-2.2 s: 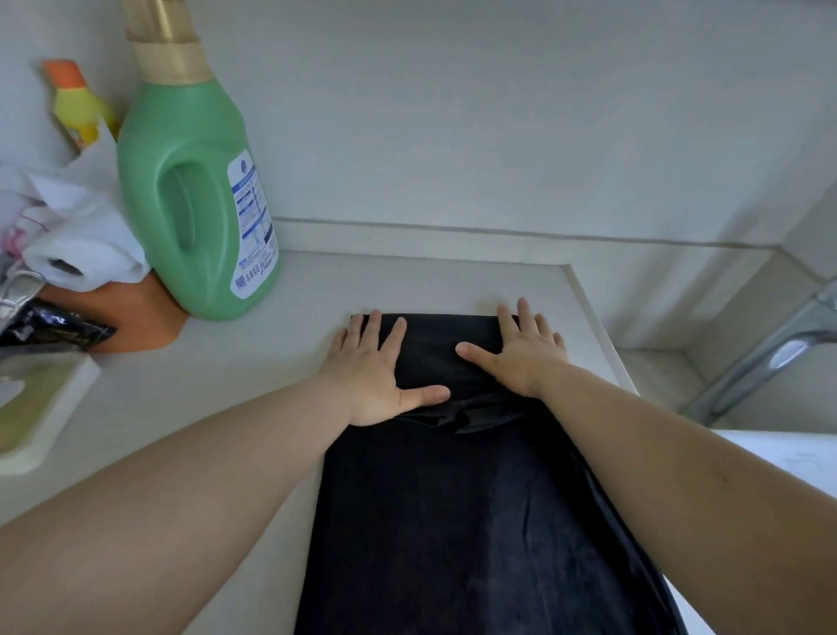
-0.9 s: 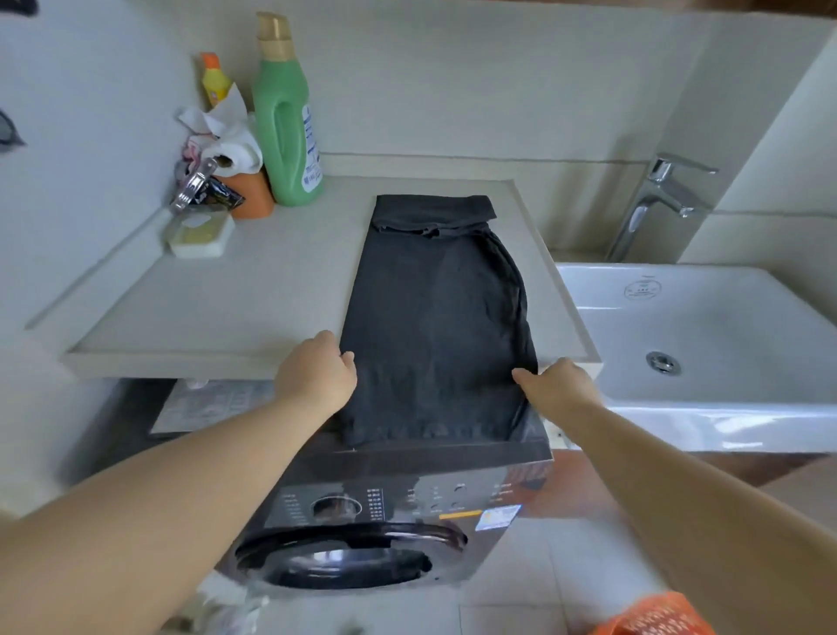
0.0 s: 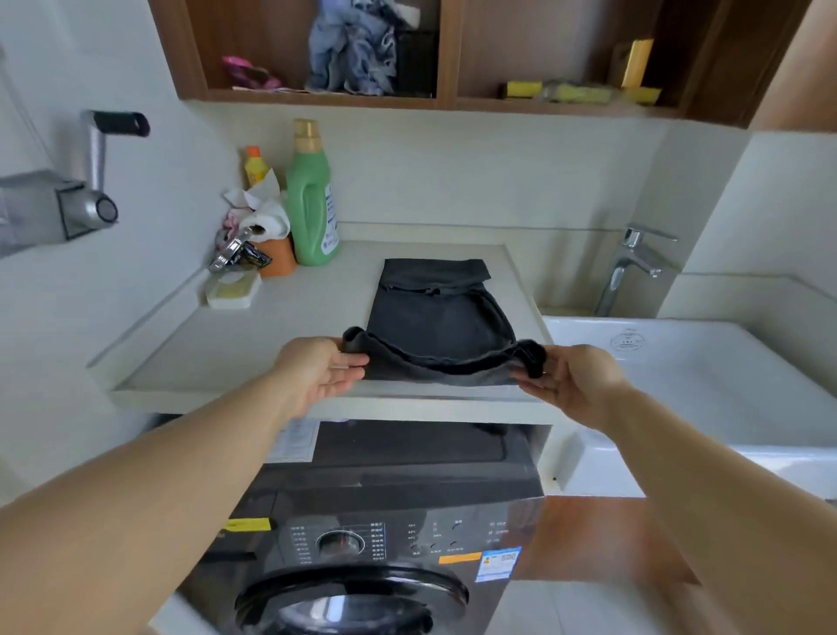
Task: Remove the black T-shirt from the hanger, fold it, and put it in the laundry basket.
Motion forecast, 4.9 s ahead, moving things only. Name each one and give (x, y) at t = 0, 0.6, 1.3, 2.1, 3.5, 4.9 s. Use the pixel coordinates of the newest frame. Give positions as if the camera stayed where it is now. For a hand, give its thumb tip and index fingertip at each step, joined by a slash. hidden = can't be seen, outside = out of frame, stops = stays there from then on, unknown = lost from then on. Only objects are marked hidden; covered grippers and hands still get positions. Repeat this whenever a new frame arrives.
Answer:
black T-shirt: (438, 327) (436, 314) (439, 316) (437, 316) (433, 297) (430, 306)
left hand: (337, 357)/(352, 345) (371, 294)/(369, 305) (418, 336)/(406, 319) (399, 372)/(402, 335) (370, 257)/(369, 264) (420, 284)/(400, 269)
right hand: (556, 383)/(523, 359) (501, 286)/(502, 297) (501, 329)/(509, 317) (469, 343)/(492, 322) (485, 246)/(483, 267) (442, 273)/(464, 259)

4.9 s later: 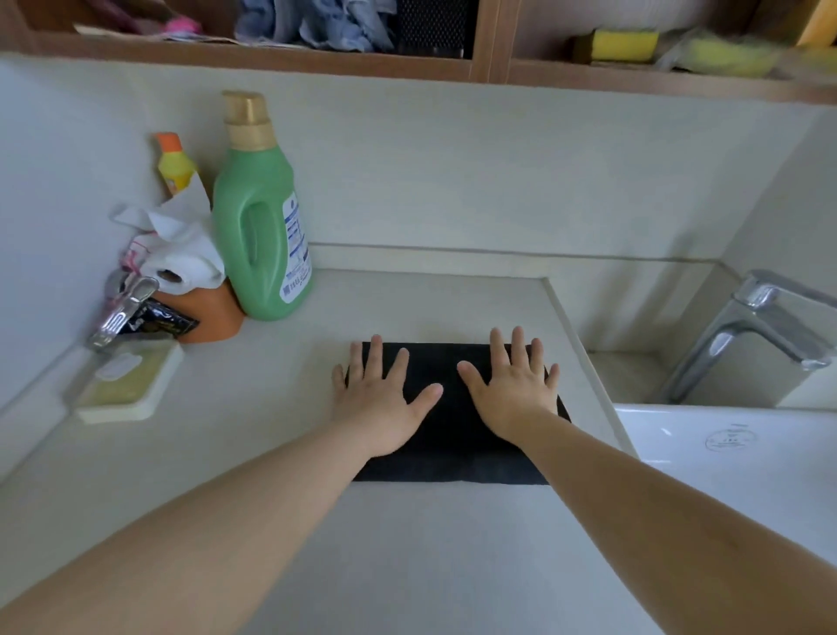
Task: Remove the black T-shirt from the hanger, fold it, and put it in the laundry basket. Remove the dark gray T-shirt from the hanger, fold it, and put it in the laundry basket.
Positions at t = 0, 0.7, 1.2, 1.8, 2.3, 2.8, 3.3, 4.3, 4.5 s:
black T-shirt: (447, 416) (449, 422) (556, 514) outside hidden outside outside outside outside
left hand: (433, 386)/(399, 347) (400, 418)/(361, 405) (476, 431)/(461, 435) (499, 518)/(491, 496) outside outside outside unknown
right hand: (467, 362)/(500, 330) (496, 423)/(523, 418) (630, 535)/(622, 511) outside unknown

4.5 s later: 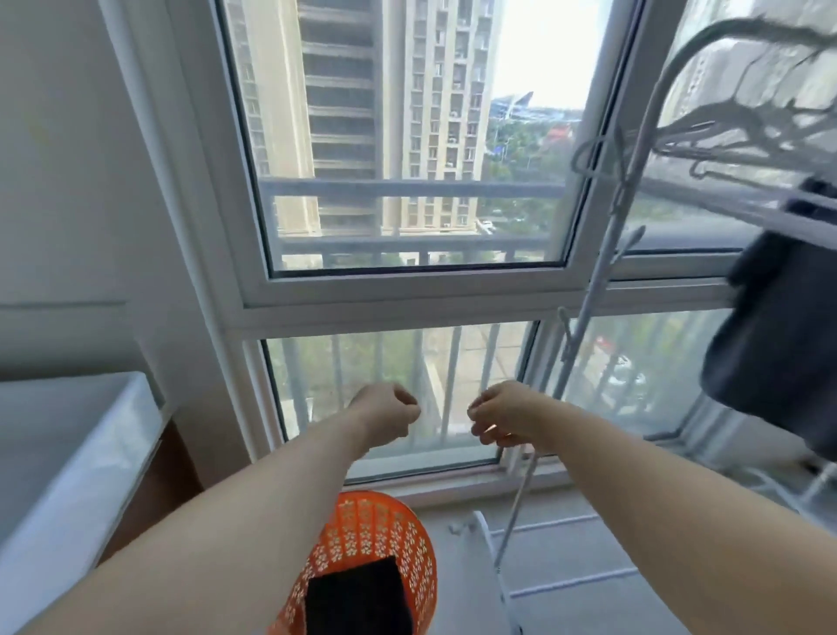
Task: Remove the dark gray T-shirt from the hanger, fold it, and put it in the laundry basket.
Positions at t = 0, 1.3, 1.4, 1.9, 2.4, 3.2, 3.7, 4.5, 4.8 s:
dark gray T-shirt: (782, 334) (782, 334) (782, 334) outside outside outside outside outside outside
left hand: (417, 410)/(416, 414) outside outside outside outside outside outside outside outside
right hand: (473, 417)/(471, 419) outside outside outside outside outside outside outside outside

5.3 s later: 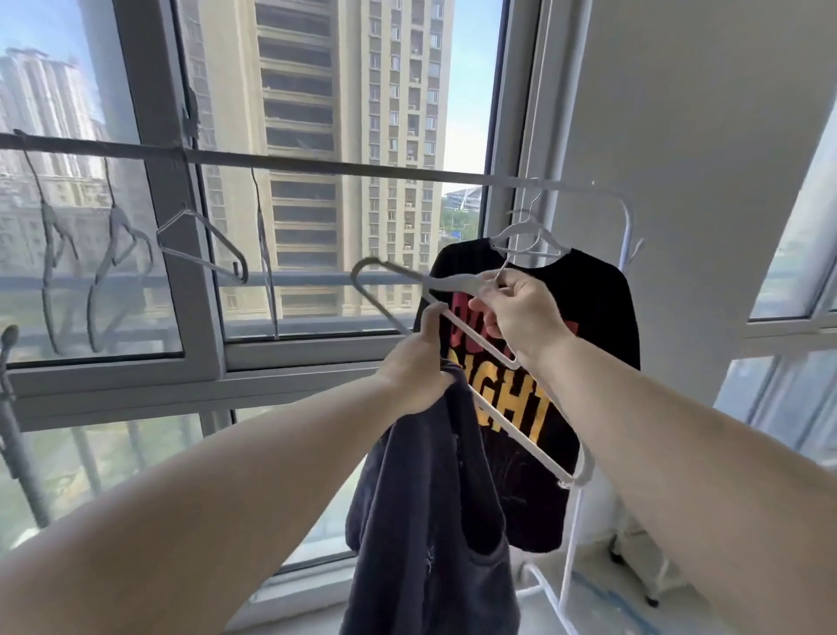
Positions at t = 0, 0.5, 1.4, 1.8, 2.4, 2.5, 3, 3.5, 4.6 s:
dark gray T-shirt: (425, 517) (409, 439) (315, 389) (314, 429) (329, 612) outside outside outside hidden
white clothes hanger: (473, 340) (457, 317) (343, 255) (340, 258) (340, 258) (340, 258) (340, 258) (340, 258) hidden
left hand: (448, 372)/(439, 293) (413, 297)/(411, 298) (328, 258)/(327, 266) (326, 273)/(323, 283) (205, 454)/(198, 487) (173, 514)/(143, 555) outside unknown
right hand: (482, 282)/(473, 283) (486, 319)/(487, 325) (374, 256)/(376, 272) (356, 299)/(355, 290) (416, 413)/(420, 427) (401, 415)/(406, 435) (143, 584)/(152, 587) outside outside

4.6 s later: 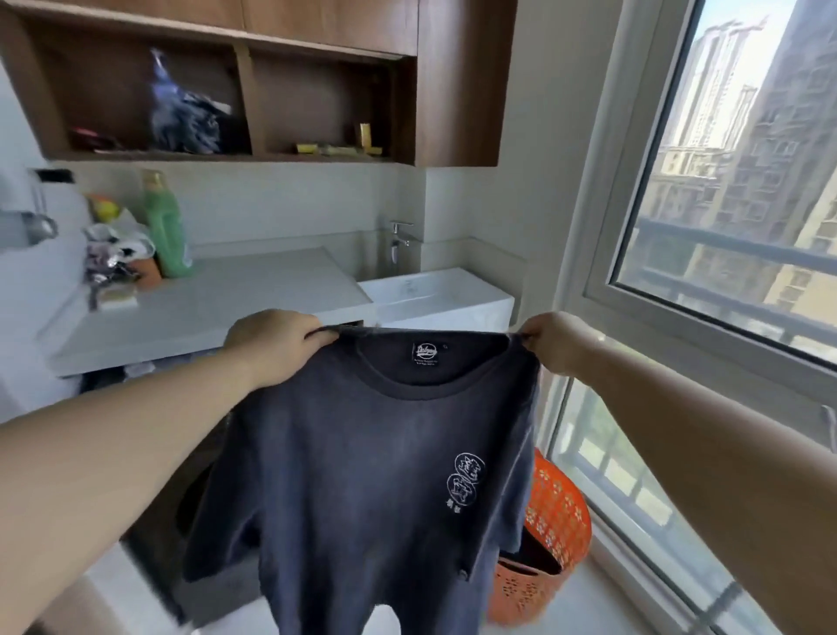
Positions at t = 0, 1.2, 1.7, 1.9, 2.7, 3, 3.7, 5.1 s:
dark gray T-shirt: (373, 471) (284, 346) (297, 318) (307, 312) (283, 324) (270, 317) (253, 317) (267, 290)
left hand: (337, 325)/(322, 336) (288, 250)/(292, 259) (287, 258)/(288, 239) (295, 261)/(305, 248) (277, 249)/(281, 246) (268, 242)/(275, 237) (234, 218)/(237, 209) (201, 236)/(196, 236)
right hand: (528, 336)/(514, 339) (290, 257)/(291, 264) (297, 263)/(289, 257) (310, 248)/(298, 243) (318, 284)/(309, 282) (305, 309)/(305, 310) (331, 305)/(331, 304) (311, 240)/(321, 243)

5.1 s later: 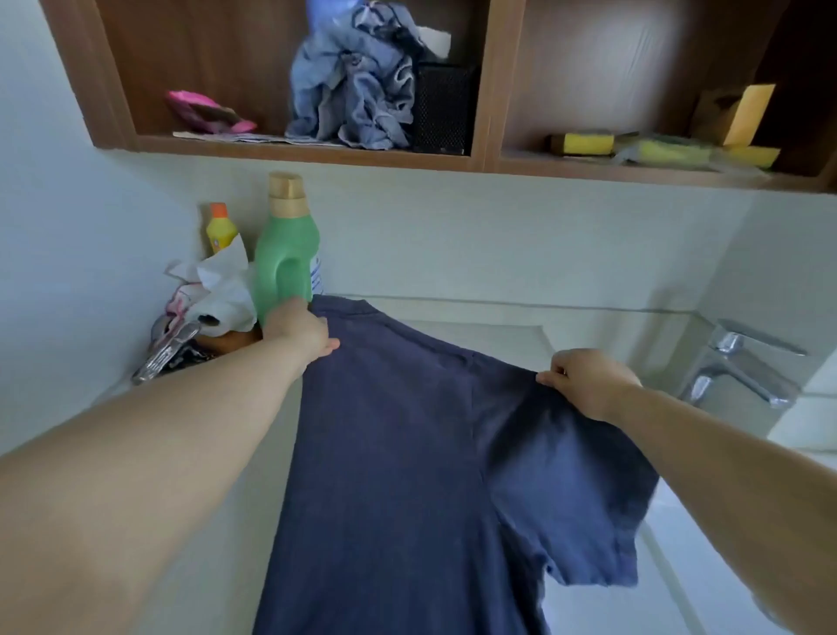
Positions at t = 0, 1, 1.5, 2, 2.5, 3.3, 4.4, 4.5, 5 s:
dark gray T-shirt: (412, 484) (433, 439) (439, 440) (439, 448) (420, 494) (437, 464) (429, 622) outside outside
left hand: (317, 322)/(310, 315) (466, 385)/(436, 350) (476, 374)/(450, 342) (490, 388)/(469, 358) (433, 441)/(412, 400) (550, 445)/(533, 396) (326, 566)/(293, 558) (310, 605)/(286, 613) outside
right hand: (539, 370)/(562, 386) (556, 392)/(561, 385) (491, 392)/(520, 366) (534, 386)/(568, 374) (554, 430)/(567, 422) (587, 385)/(594, 382) (549, 602)/(562, 614) outside outside

